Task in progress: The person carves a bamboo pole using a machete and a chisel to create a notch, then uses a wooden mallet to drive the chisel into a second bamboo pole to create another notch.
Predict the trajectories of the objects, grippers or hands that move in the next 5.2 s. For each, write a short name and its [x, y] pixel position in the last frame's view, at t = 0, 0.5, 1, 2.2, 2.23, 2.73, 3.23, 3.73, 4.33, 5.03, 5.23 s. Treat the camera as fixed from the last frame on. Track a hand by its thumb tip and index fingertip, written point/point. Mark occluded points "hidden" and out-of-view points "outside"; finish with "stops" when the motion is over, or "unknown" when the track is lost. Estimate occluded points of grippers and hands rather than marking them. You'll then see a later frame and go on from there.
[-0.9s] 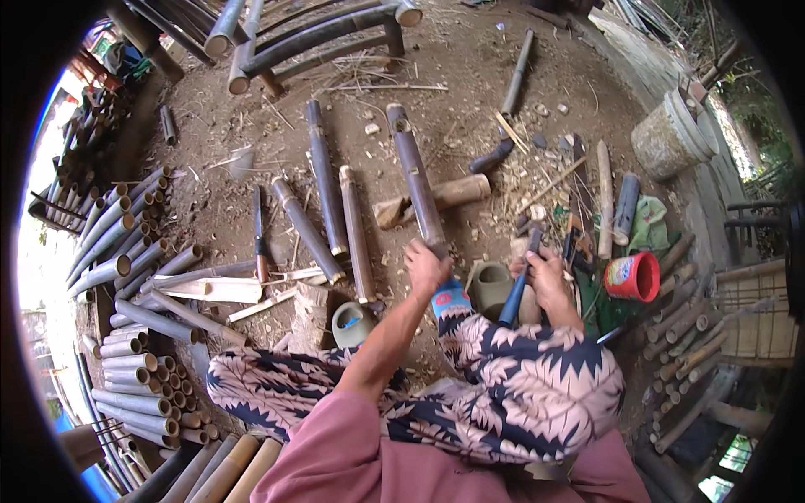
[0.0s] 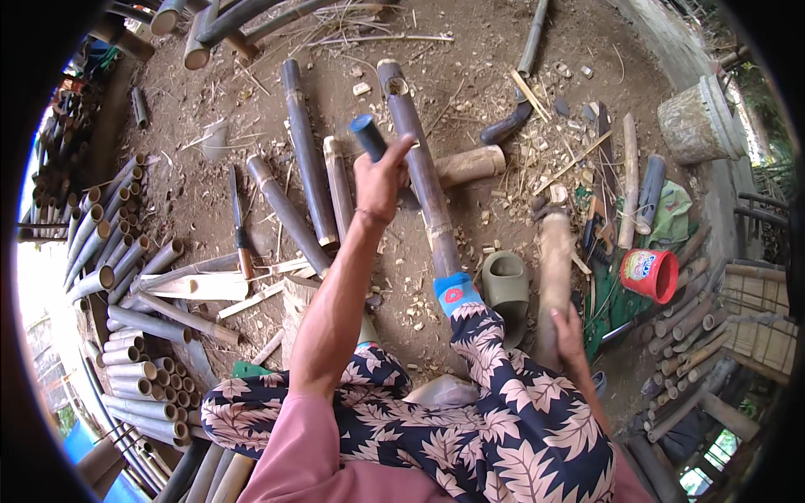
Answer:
blue-handled chisel: [384, 158] [411, 161] [422, 163] [462, 270] [462, 270] [469, 263] [475, 247] [472, 242] [352, 162] [407, 172] [420, 173]
wooden log mallet: [553, 289] [635, 196] [467, 134] [532, 296] [532, 297] [535, 296] [671, 373] [535, 268] [641, 259] [620, 172] [571, 130]
left hand: [405, 141]/[402, 156] [432, 148]/[427, 171] [439, 146]/[435, 168] [482, 285]/[471, 278] [482, 288]/[472, 279] [481, 281]/[482, 271] [491, 259]/[487, 248] [492, 265]/[488, 255] [360, 135]/[365, 158] [431, 164]/[422, 185] [442, 166]/[433, 184]
right hand: [550, 314]/[560, 296] [619, 280]/[609, 230] [545, 185]/[538, 102] [532, 338]/[527, 335] [532, 338]/[527, 335] [534, 341]/[529, 334] [568, 397]/[597, 344] [521, 347]/[543, 310] [589, 326]/[595, 282] [590, 276]/[585, 237] [549, 215]/[558, 152]

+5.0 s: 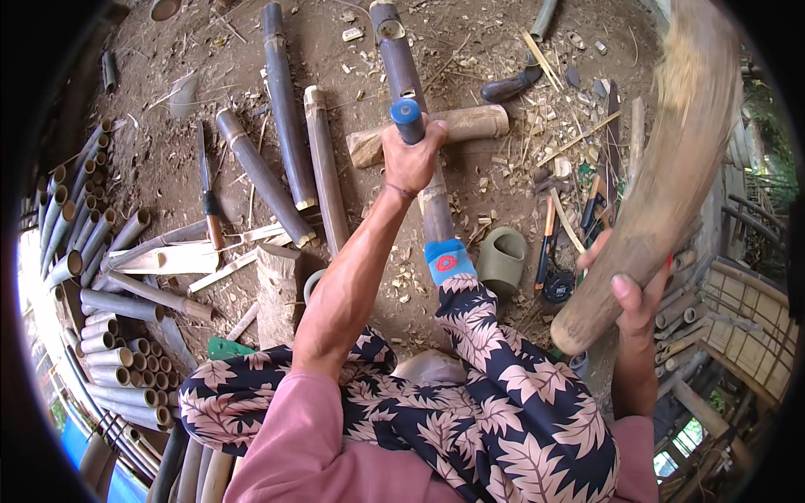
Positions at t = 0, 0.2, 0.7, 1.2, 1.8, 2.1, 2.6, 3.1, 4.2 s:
blue-handled chisel: [409, 130] [424, 132] [412, 126] [346, 144] [392, 136] [393, 135] [403, 130] [439, 197] [608, 208]
wooden log mallet: [664, 176] [626, 119] [445, 83] [625, 143] [614, 151] [620, 150] [697, 148] [676, 86] [540, 248]
dark bamboo pole with notches: [416, 126] [416, 126] [416, 126] [416, 126] [416, 126] [416, 126] [416, 126] [416, 126] [430, 139]
left hand: [439, 123]/[426, 146] [451, 127]/[439, 146] [440, 109]/[433, 123] [366, 117]/[362, 136] [420, 120]/[413, 145] [420, 118]/[412, 142] [431, 119]/[427, 137] [454, 160]/[447, 180] [428, 181]/[458, 167]
right hand: [619, 282]/[612, 233] [584, 207]/[608, 140] [539, 169]/[531, 71] [613, 197]/[624, 146] [606, 204]/[615, 144] [614, 190]/[622, 128] [697, 126]/[686, 44] [629, 157]/[668, 100] [604, 216]/[610, 208]

